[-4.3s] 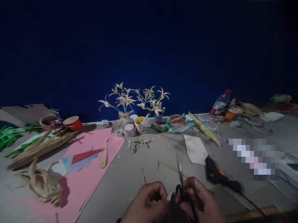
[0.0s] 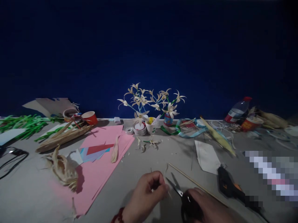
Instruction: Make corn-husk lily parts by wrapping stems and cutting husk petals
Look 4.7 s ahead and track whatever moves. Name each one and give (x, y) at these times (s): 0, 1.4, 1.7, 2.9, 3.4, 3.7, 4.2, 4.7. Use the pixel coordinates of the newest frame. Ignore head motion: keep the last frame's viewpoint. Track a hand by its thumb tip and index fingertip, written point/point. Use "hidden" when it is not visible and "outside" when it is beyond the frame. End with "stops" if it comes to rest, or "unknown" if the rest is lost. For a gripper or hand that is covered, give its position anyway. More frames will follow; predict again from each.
small corn-husk petal: (168, 190) (176, 195) (171, 190) (174, 188) (177, 186) (176, 188) (174, 186) (175, 186)
left hand: (169, 186)/(163, 191) (163, 191)/(171, 198) (161, 189)/(164, 194) (166, 187)/(172, 193) (168, 186)/(175, 187) (167, 189)/(174, 195) (165, 190)/(171, 196) (161, 191)/(167, 197)
right hand: (198, 219)/(184, 200) (178, 198)/(175, 195) (179, 194)/(176, 201) (180, 188)/(179, 195) (182, 186)/(181, 193) (183, 187)/(179, 193) (180, 187)/(177, 191) (181, 188)/(177, 189)

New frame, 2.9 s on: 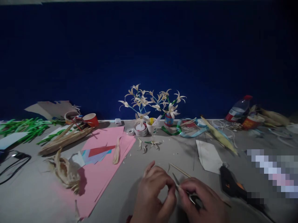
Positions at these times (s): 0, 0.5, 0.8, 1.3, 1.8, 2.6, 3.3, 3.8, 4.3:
small corn-husk petal: (177, 188) (180, 186) (179, 188) (177, 186) (178, 186) (168, 185) (174, 182) (171, 183) (169, 182)
left hand: (169, 187)/(175, 193) (171, 186)/(178, 188) (170, 189)/(177, 195) (168, 190)/(175, 196) (164, 191)/(171, 197) (160, 188)/(166, 194) (162, 187)/(167, 193) (162, 186)/(166, 194) (164, 185)/(168, 195)
right hand: (183, 189)/(182, 196) (184, 186)/(184, 193) (186, 187)/(182, 194) (182, 187)/(180, 192) (184, 188)/(180, 189) (191, 179)/(192, 185) (187, 185)/(183, 183) (187, 182)/(185, 181) (186, 177)/(185, 179)

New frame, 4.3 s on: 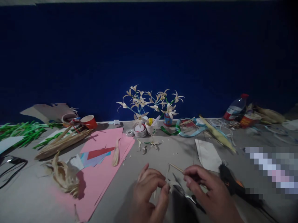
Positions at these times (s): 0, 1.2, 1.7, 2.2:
small corn-husk petal: (169, 183) (178, 196) (180, 195) (175, 189)
left hand: (164, 186)/(168, 196) (175, 193)/(172, 197) (164, 183)/(164, 190) (173, 190)/(172, 196)
right hand: (186, 177)/(185, 179) (193, 198)/(186, 198) unknown

